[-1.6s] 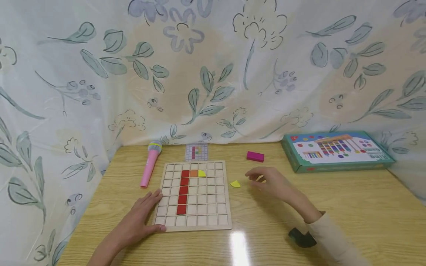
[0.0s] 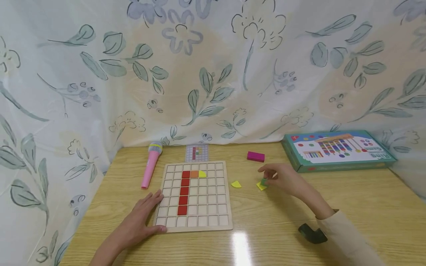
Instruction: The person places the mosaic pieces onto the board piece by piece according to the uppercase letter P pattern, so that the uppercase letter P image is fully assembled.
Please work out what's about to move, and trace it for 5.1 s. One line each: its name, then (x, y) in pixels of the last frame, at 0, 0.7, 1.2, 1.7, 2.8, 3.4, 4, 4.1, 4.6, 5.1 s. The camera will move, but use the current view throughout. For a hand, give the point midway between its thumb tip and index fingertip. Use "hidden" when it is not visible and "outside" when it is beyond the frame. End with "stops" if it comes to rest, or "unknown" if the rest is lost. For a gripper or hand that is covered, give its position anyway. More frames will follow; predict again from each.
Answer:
green square mosaic tile: (264, 181) (220, 186) (198, 188) (193, 190) stops
yellow quarter-circle mosaic tile: (236, 184) (236, 184) (236, 184) (236, 184) (236, 184) (236, 186) (217, 182) (214, 184) (202, 190) (201, 191)
right hand: (264, 178) (218, 183) (196, 184) (190, 188) (235, 185) (235, 186) (216, 181) (212, 183) (199, 185) (198, 186)

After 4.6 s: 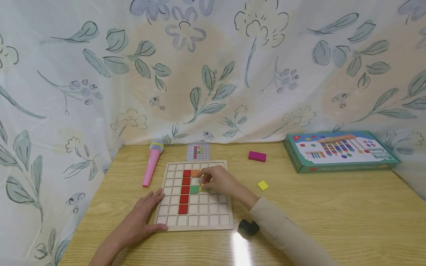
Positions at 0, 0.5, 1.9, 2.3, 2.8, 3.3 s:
yellow square mosaic tile: (263, 185) (263, 185) (263, 186) (266, 186) (251, 183) (220, 180)
right hand: (200, 184) (199, 185) (262, 187) (263, 185) (250, 178) (218, 176)

